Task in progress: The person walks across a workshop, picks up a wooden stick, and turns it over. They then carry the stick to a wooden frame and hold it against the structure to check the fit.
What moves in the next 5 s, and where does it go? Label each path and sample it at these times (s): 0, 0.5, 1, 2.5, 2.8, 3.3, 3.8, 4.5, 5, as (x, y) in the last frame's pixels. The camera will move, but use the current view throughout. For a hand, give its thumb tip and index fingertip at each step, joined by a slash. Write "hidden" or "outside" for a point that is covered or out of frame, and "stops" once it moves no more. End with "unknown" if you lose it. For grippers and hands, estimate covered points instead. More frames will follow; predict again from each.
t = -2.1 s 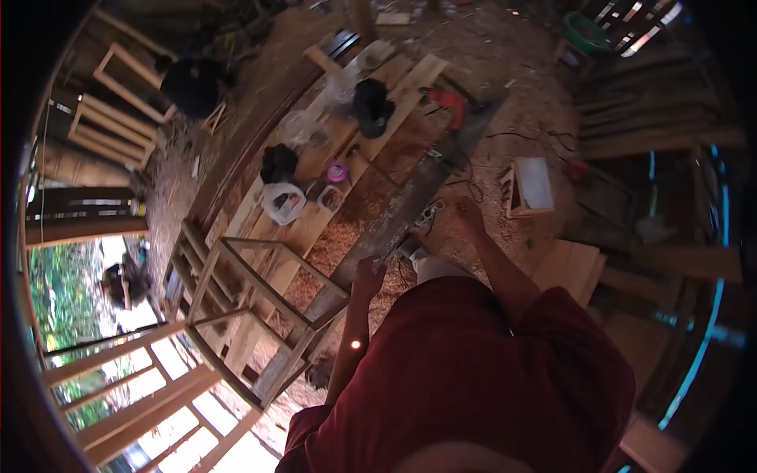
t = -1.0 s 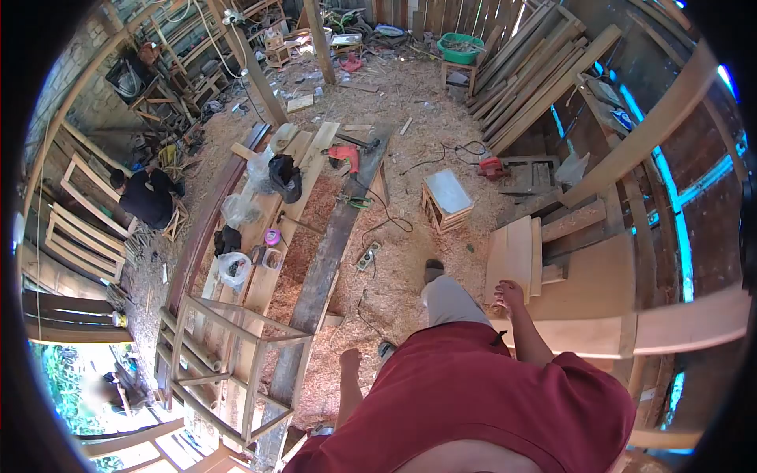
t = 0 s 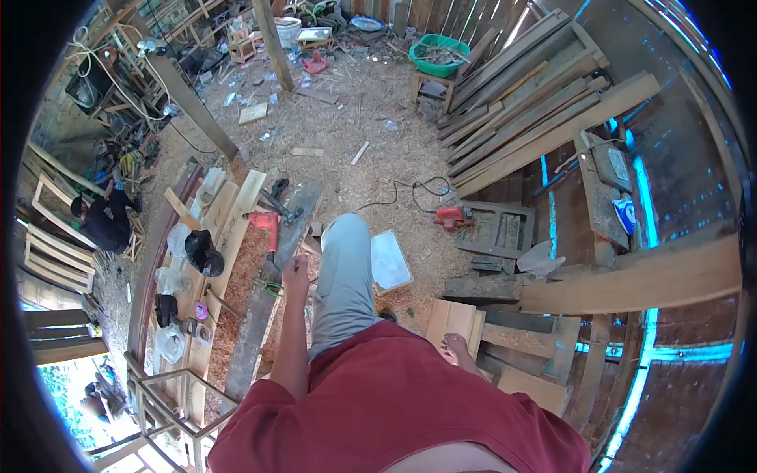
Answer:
pale wooden stick: hidden hidden hidden (334, 66) (334, 66) (334, 69) (349, 52) (354, 15) outside
left hand: (302, 258)/(303, 259) (322, 183)/(322, 187) (305, 155)/(302, 161) (317, 38)/(322, 40) (317, 47)/(322, 50) (315, 54)/(320, 55) (322, 53)/(326, 55) (346, 17)/(347, 20) outside
right hand: (444, 337)/(443, 336) (453, 253)/(451, 254) (423, 123)/(424, 125) (354, 35)/(356, 38) (341, 62)/(342, 64) (338, 73)/(339, 73) (353, 54)/(352, 56) (361, 16)/(358, 19) (372, 2)/(373, 4)

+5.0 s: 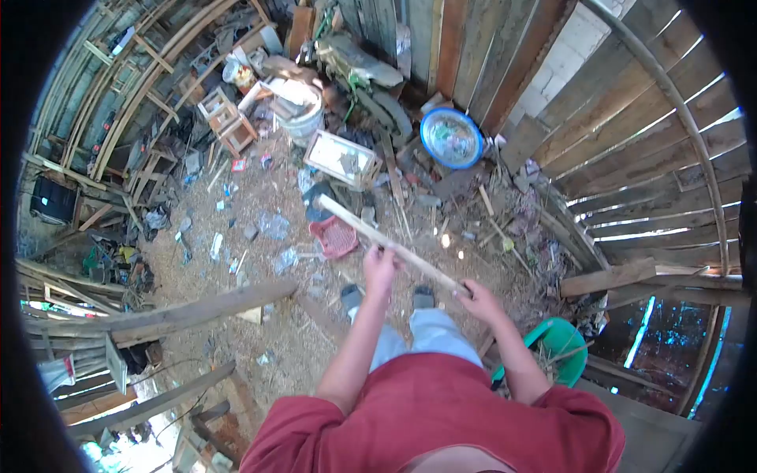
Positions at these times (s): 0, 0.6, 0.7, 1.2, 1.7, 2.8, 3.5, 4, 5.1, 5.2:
pale wooden stick: (393, 246) (381, 293) (404, 292) (431, 263) (345, 285) (332, 268) (334, 266) (340, 266) (373, 262) (384, 257)
weathered greenish flat wooden stick: (347, 212) (347, 212) (347, 212) (347, 212) (347, 212) (337, 211) (340, 209) (347, 207) (383, 228) (386, 229)
left hand: (391, 243)/(393, 246) (349, 303)/(353, 299) (344, 313)/(348, 309) (346, 310)/(351, 309) (365, 291)/(369, 290) (327, 268)/(336, 267) (334, 262)/(341, 262) (340, 260)/(347, 260) (369, 265)/(371, 266) (374, 264)/(375, 265)
right hand: (456, 293)/(459, 286) (440, 315)/(446, 308) (447, 314)/(453, 308) (457, 298)/(466, 298) (393, 299)/(395, 306) (364, 239)/(364, 238) (362, 237)/(363, 231) (372, 231)/(373, 226) (412, 278)/(409, 277) (415, 282)/(412, 281)

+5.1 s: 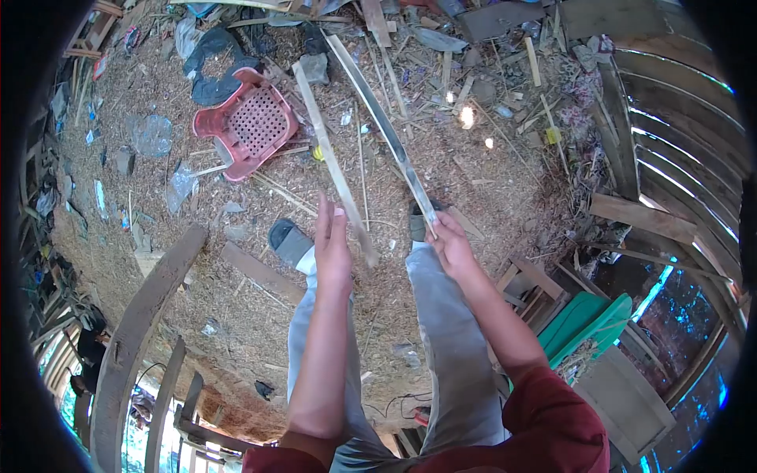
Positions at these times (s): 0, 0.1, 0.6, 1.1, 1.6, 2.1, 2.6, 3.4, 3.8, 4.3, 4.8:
pale wooden stick: (334, 166) (354, 153) (354, 153) (354, 153) (354, 153) (354, 153) hidden hidden hidden hidden hidden
weathered greenish flat wooden stick: (388, 132) (412, 145) (670, 363) hidden hidden hidden hidden hidden hidden hidden hidden
left hand: (333, 214)/(338, 207) (349, 213)/(348, 201) (444, 264)/(458, 252) (640, 424)/(621, 420) unknown
right hand: (433, 222)/(426, 218) (445, 238)/(437, 233) (501, 328)/(487, 320) (641, 347)/(630, 337) unknown

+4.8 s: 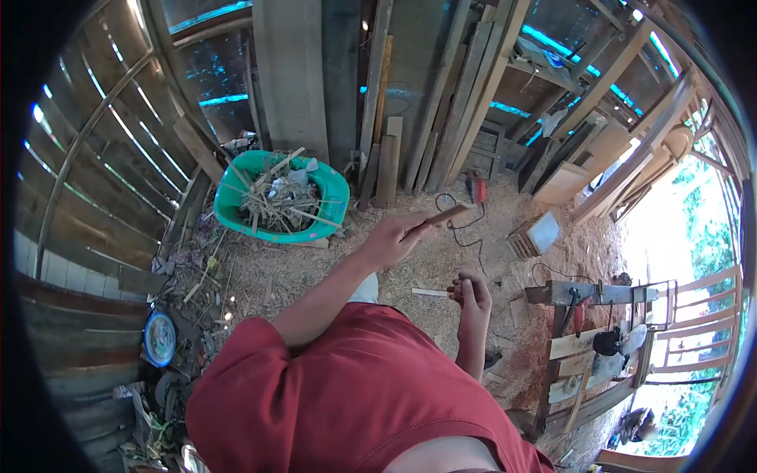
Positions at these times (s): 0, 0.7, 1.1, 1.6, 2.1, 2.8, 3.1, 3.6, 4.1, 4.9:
weathered greenish flat wooden stick: (435, 220) (463, 135) (524, 167) (573, 199) (606, 200) (614, 179) (629, 186) (645, 184) (660, 205) (672, 269)
left hand: (426, 227)/(432, 224) (453, 109)/(458, 114) (517, 178)/(519, 184) (572, 210)/(571, 211) (606, 204)/(606, 206) (617, 181)/(617, 183) (628, 167)/(626, 171) (643, 174)/(640, 180) (659, 202)/(657, 207) (673, 252)/(672, 256)
right hand: (467, 280)/(462, 274) (486, 199)/(488, 193) (518, 218)/(521, 207) (573, 233)/(571, 233) (616, 244)/(612, 239) (615, 191)/(614, 195) (631, 184)/(627, 187) (645, 185)/(640, 182) (654, 206)/(653, 209) (669, 252)/(668, 257)

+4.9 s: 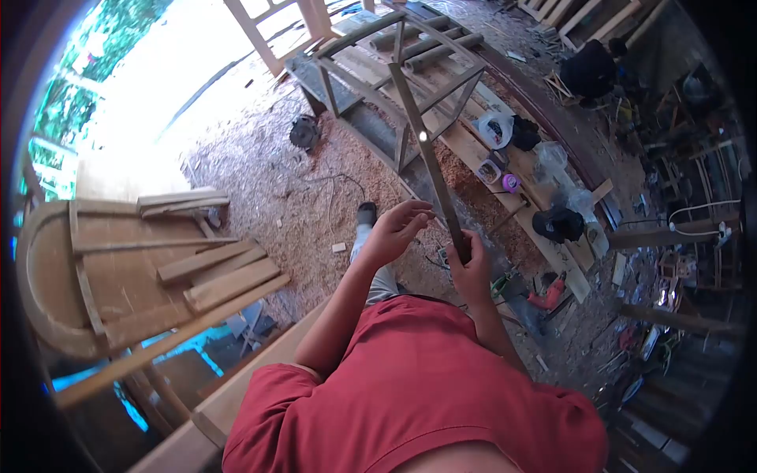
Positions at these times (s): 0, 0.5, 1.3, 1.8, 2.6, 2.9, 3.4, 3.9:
weathered greenish flat wooden stick: (429, 160) (462, 107) (439, 91) (429, 97) (429, 100) (429, 100) (451, 90) (453, 96)
left hand: (425, 216)/(430, 208) (413, 75)/(418, 77) (427, 89)/(435, 85) (392, 101)/(404, 93) (383, 110)/(393, 105) (410, 75)/(419, 71) (477, 60)/(483, 53) (485, 66)/(484, 63)
right hand: (448, 247)/(457, 237) (435, 135)/(444, 140) (401, 112)/(417, 118) (400, 127)/(416, 124) (404, 171)/(410, 171) (404, 137)/(416, 137) (411, 92)/(433, 89) (414, 100)/(431, 94)

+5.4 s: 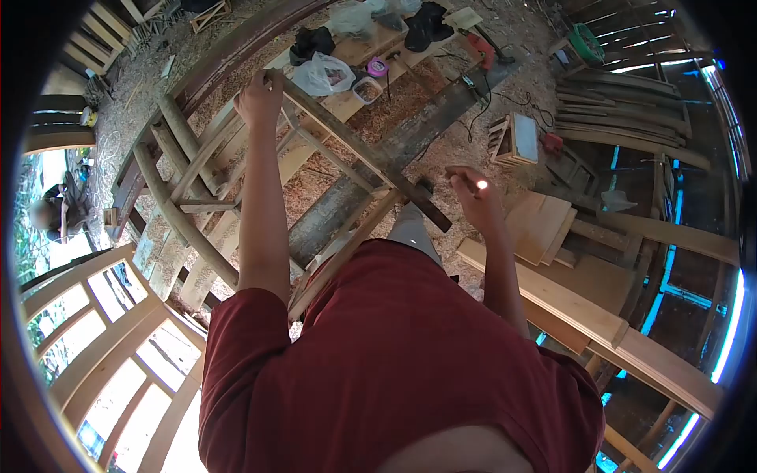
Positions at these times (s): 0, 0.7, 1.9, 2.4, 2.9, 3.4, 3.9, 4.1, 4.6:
weathered greenish flat wooden stick: (364, 151) (360, 148) (327, 118) (349, 133) (375, 71) (343, 76) (375, 108) (395, 116) (413, 119)
left hand: (279, 73)/(266, 74) (280, 72)/(267, 74) (291, 75)/(272, 59) (304, 92)/(294, 86) (352, 82)/(371, 87) (355, 92)/(357, 107) (381, 124)/(388, 124) (395, 137)/(404, 138) (427, 145)/(433, 150)
right hand: (453, 179)/(448, 171) (438, 228)/(440, 207) (404, 201)/(408, 176) (422, 177)/(423, 171) (430, 187)/(421, 175) (409, 180)/(404, 173) (392, 183)/(402, 188) (402, 194)/(414, 205) (475, 172)/(473, 182)

